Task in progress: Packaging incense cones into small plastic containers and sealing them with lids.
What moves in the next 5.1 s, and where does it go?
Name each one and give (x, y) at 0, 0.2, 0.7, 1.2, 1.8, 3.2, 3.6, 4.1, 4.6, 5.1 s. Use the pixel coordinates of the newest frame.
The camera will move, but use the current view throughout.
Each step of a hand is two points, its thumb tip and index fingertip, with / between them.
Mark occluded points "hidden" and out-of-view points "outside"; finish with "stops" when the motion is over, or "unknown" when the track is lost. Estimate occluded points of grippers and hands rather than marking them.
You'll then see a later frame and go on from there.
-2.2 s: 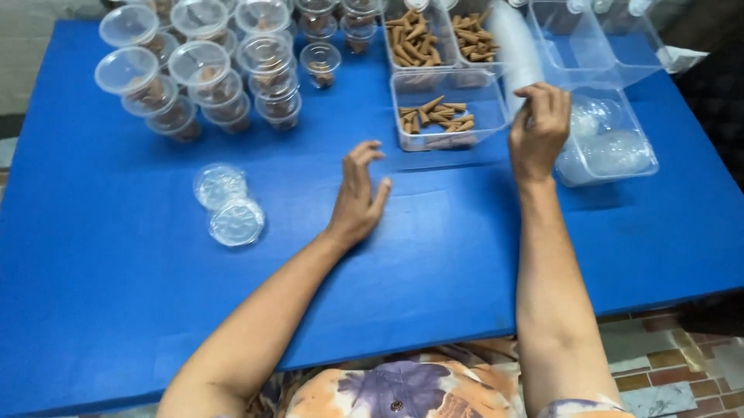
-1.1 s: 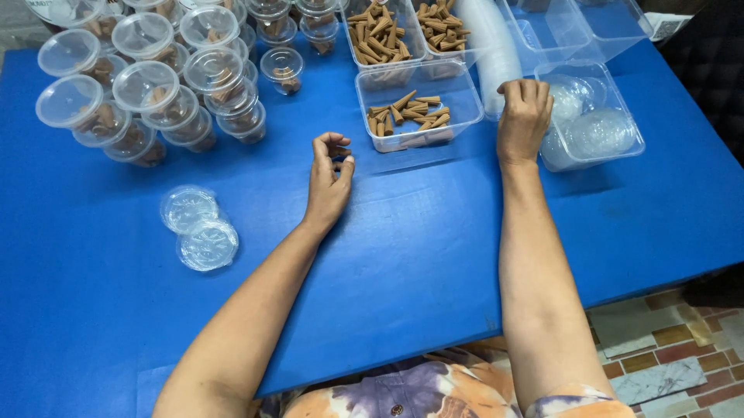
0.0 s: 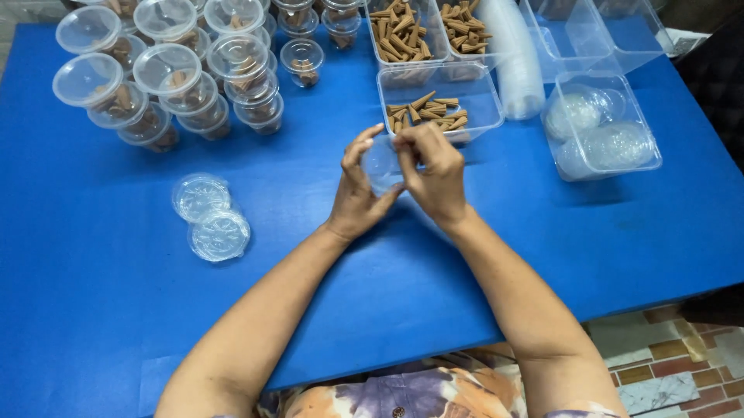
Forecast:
small clear plastic cup: (382, 164) (374, 160) (368, 150) (371, 154) (373, 154) (366, 147) (363, 150) (365, 147) stops
brown incense cone: hidden hidden hidden hidden hidden (400, 105) (362, 154) stops
left hand: (407, 182)/(375, 144) (393, 172)/(369, 133) (372, 176)/(358, 129) (381, 180)/(362, 132) (394, 173)/(358, 133) (383, 166)/(351, 131) stops
right hand: (399, 140)/(395, 145) (387, 145)/(383, 143) (364, 168)/(365, 168) (359, 172)/(365, 171) (419, 100)/(414, 97) (413, 107)/(405, 103) (369, 147)/(364, 144) (400, 97)/(397, 99) (392, 110)/(405, 137) (413, 116)/(408, 98)

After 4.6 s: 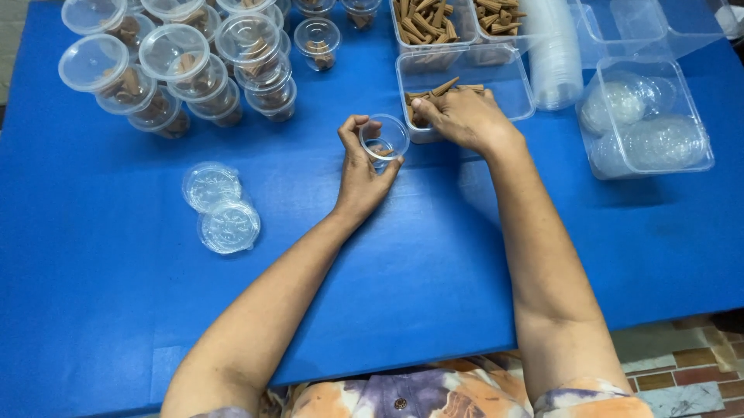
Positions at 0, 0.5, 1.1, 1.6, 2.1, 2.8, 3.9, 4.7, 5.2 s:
brown incense cone: hidden (435, 103) (375, 141) (376, 143) (378, 141) (380, 141) hidden hidden (382, 144)
brown incense cone: hidden hidden hidden hidden hidden (418, 105) (374, 144) stops
right hand: (412, 99)/(424, 128) (434, 106)/(430, 86) (390, 145)/(384, 137) (392, 137)/(382, 142) (441, 71)/(437, 66) (417, 97)/(422, 112) (389, 126)/(383, 133) (388, 138)/(379, 142) (397, 132)/(368, 128)

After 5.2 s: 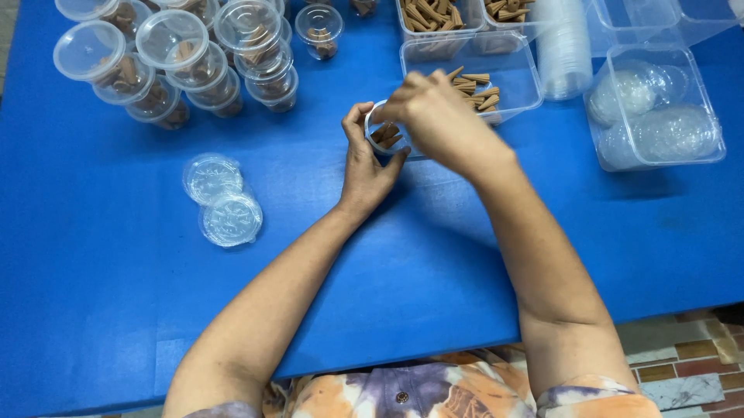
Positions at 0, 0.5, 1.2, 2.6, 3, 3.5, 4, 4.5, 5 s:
small clear plastic cup: (386, 129) (388, 127) (389, 127) (389, 128) (381, 129) (386, 128) (385, 126) (374, 123) (373, 117)
brown incense cone: hidden (449, 77) (449, 77) (441, 83) (379, 121) (383, 130) (381, 127) (371, 124) (364, 120)
left hand: (408, 150)/(374, 109) (405, 149)/(370, 106) (406, 150)/(371, 106) (407, 149)/(370, 108) (401, 148)/(367, 106) (407, 149)/(369, 109) (404, 149)/(366, 107) (393, 143)/(354, 107) (389, 135)/(338, 109)
right hand: (401, 123)/(371, 119) (432, 91)/(445, 114) (426, 95)/(446, 126) (445, 73)/(434, 73) (386, 141)/(379, 144) (417, 99)/(402, 91) (464, 82)/(452, 75) (454, 80)/(461, 81) (310, 175)/(295, 176)

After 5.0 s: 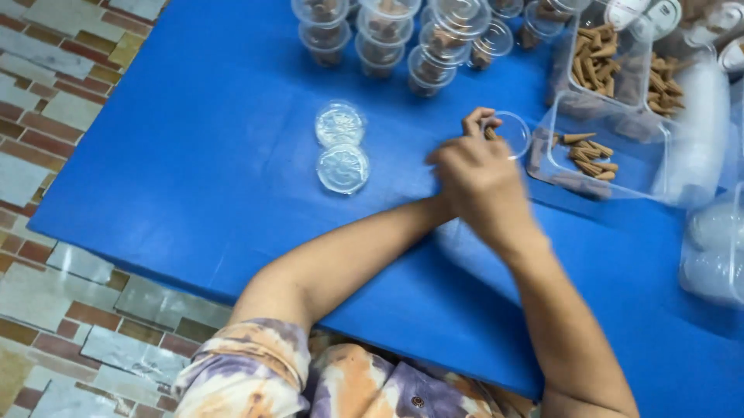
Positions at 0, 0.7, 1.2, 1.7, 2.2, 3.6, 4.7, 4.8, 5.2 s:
small clear plastic cup: (506, 136) (510, 140) (504, 138) (494, 145) (492, 157) (510, 167) (497, 172) (496, 173) (494, 178)
clear round plastic lid: (343, 168) (340, 164) (356, 154) (479, 143) (523, 164) (509, 163) (495, 170) (494, 170) (492, 177)
brown incense cone: (492, 135) (499, 143) (493, 141) (493, 150) (493, 160) hidden hidden hidden hidden
left hand: (509, 158)/(479, 114) (508, 164)/(492, 113) (510, 162)/(489, 114) (506, 172)/(484, 117) (507, 184)/(488, 126) (501, 158)/(505, 140) (486, 147)/(497, 149) (487, 148)/(498, 150) (488, 151)/(499, 155)
right hand: (445, 159)/(438, 154) (347, 190)/(347, 172) (377, 152)/(378, 148) (516, 145)/(529, 131) (534, 164)/(555, 147) (529, 164)/(548, 145) (528, 168)/(519, 160) stops

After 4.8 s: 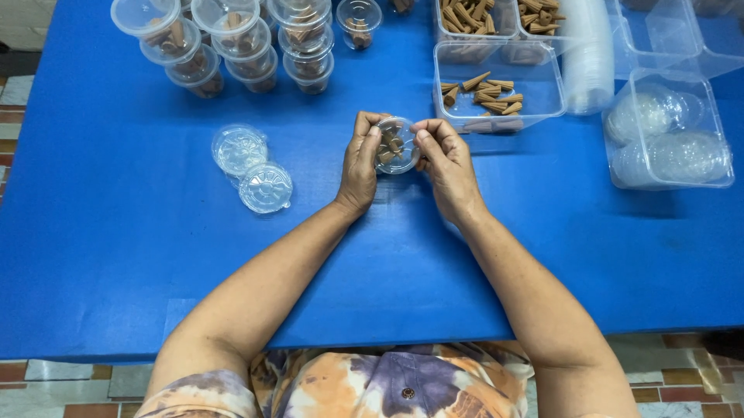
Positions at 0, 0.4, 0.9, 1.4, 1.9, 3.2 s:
left hand: (374, 127)/(388, 124) (378, 128)/(394, 128) (380, 126)/(393, 124) (371, 115)/(382, 111) (377, 117)/(392, 123) (371, 121)/(377, 105)

